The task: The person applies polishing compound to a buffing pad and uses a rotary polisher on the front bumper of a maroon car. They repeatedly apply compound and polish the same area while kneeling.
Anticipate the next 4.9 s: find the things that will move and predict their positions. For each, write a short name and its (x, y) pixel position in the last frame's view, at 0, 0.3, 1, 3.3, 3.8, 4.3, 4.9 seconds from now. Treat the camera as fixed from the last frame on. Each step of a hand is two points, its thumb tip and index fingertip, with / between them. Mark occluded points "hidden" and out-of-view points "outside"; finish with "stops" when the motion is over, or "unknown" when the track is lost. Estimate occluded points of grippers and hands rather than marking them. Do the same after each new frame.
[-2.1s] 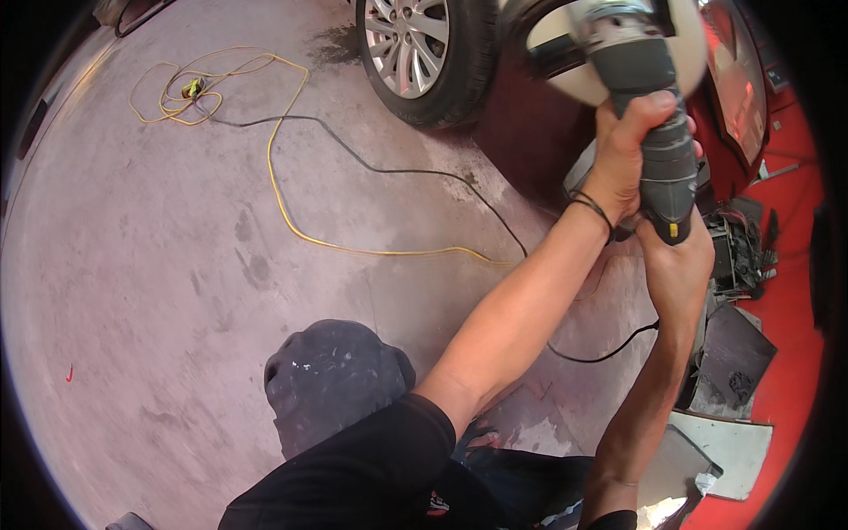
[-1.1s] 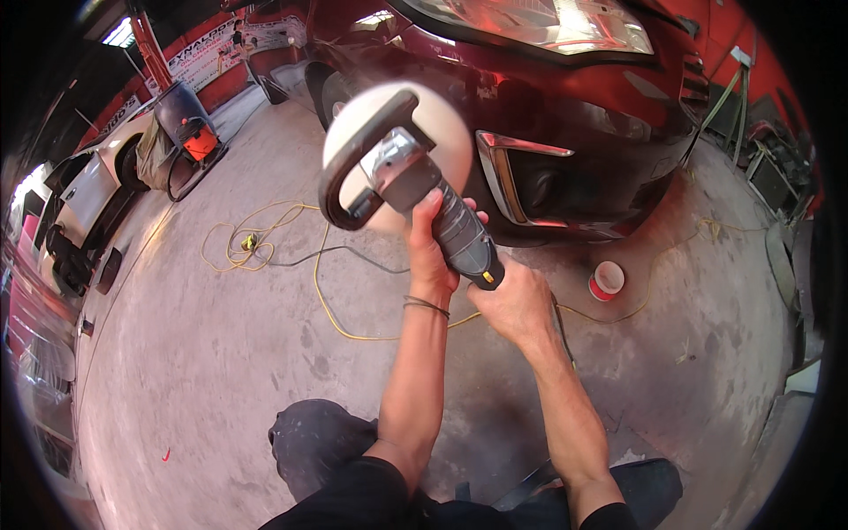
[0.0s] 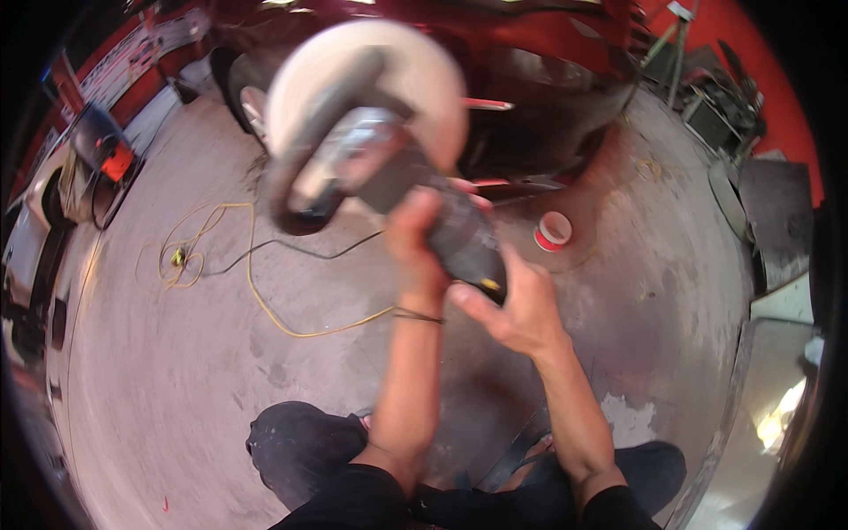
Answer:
rotary polisher with white pad: (400, 183) (388, 174) (516, 213) hidden hidden (391, 148) (696, 152)
left hand: (416, 198)/(453, 183) (386, 178)/(430, 160) (559, 231)/(539, 208) unknown
right hand: (465, 291)/(487, 254) (474, 263)/(491, 254) (512, 303)/(522, 271) (538, 482)/(503, 417) (586, 502)/(508, 433) (548, 360)/(563, 277) (544, 372)/(511, 317)

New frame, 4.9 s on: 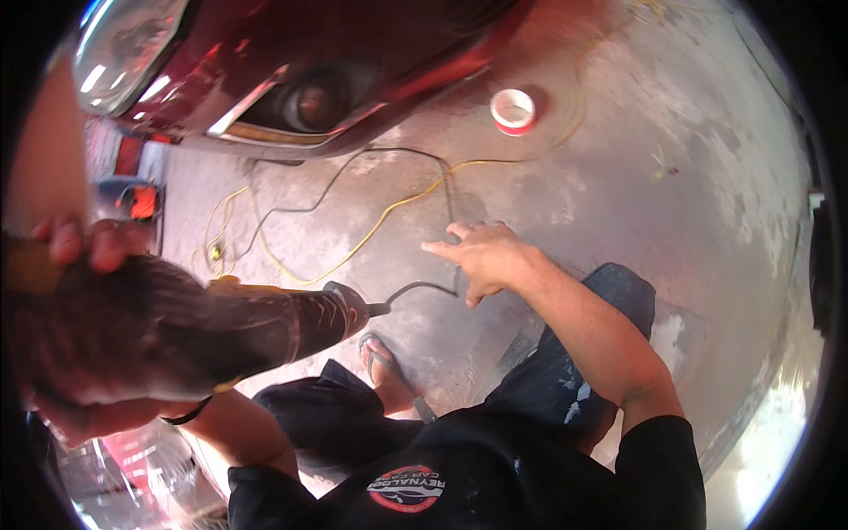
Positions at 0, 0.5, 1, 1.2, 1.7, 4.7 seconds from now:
rotary polisher with white pad: (113, 325) (131, 526) (171, 449) (179, 454) (170, 436) hidden
black power cord: (435, 159) (448, 172) (463, 243) (449, 141) (545, 221) (494, 196)
yellow extension cord: (371, 232) (371, 232) (371, 232) (343, 260) (441, 268) (502, 281)
right hand: (477, 301)/(431, 245) (458, 239)/(453, 232) (445, 211)/(431, 200) (436, 197)/(424, 185) (532, 216)/(529, 216) unknown

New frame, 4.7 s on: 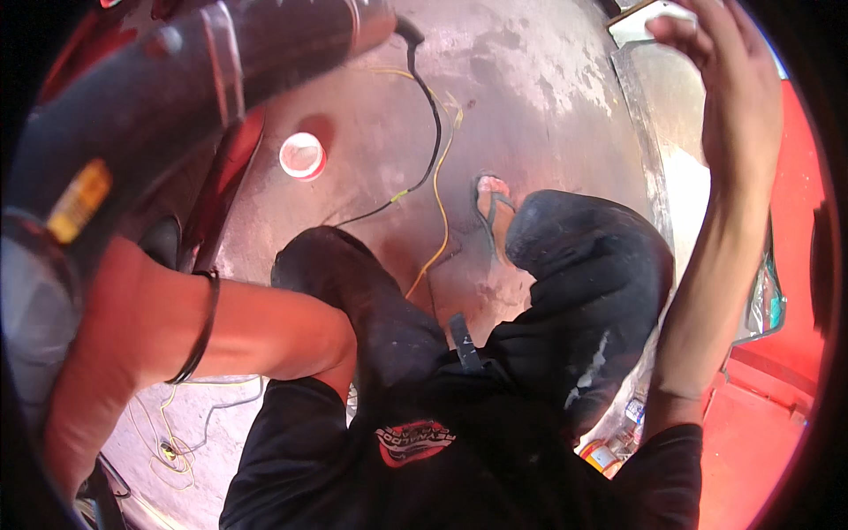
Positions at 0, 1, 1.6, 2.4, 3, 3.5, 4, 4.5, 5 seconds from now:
rotary polisher with white pad: hidden hidden (251, 494) (212, 433) (213, 419) (213, 420) (214, 426) stops

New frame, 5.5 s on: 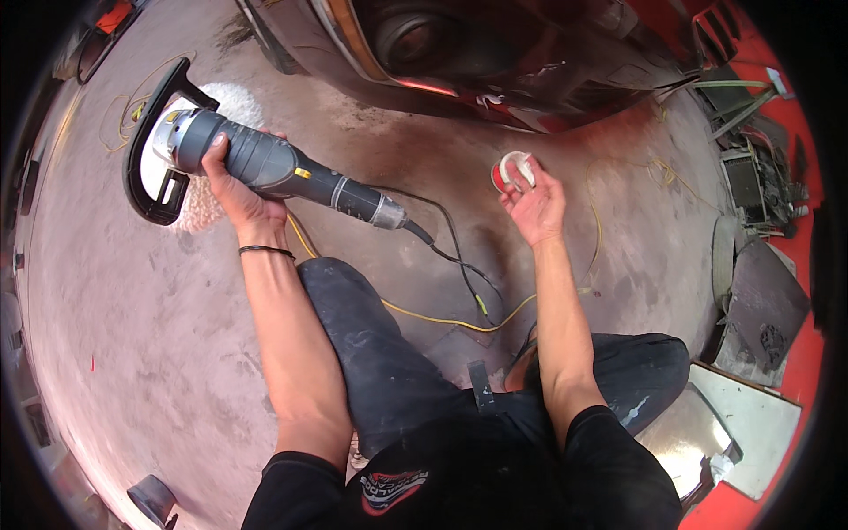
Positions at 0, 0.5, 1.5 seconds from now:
right hand: (539, 174)/(525, 157) (501, 140)/(526, 113) (499, 126)/(493, 93)

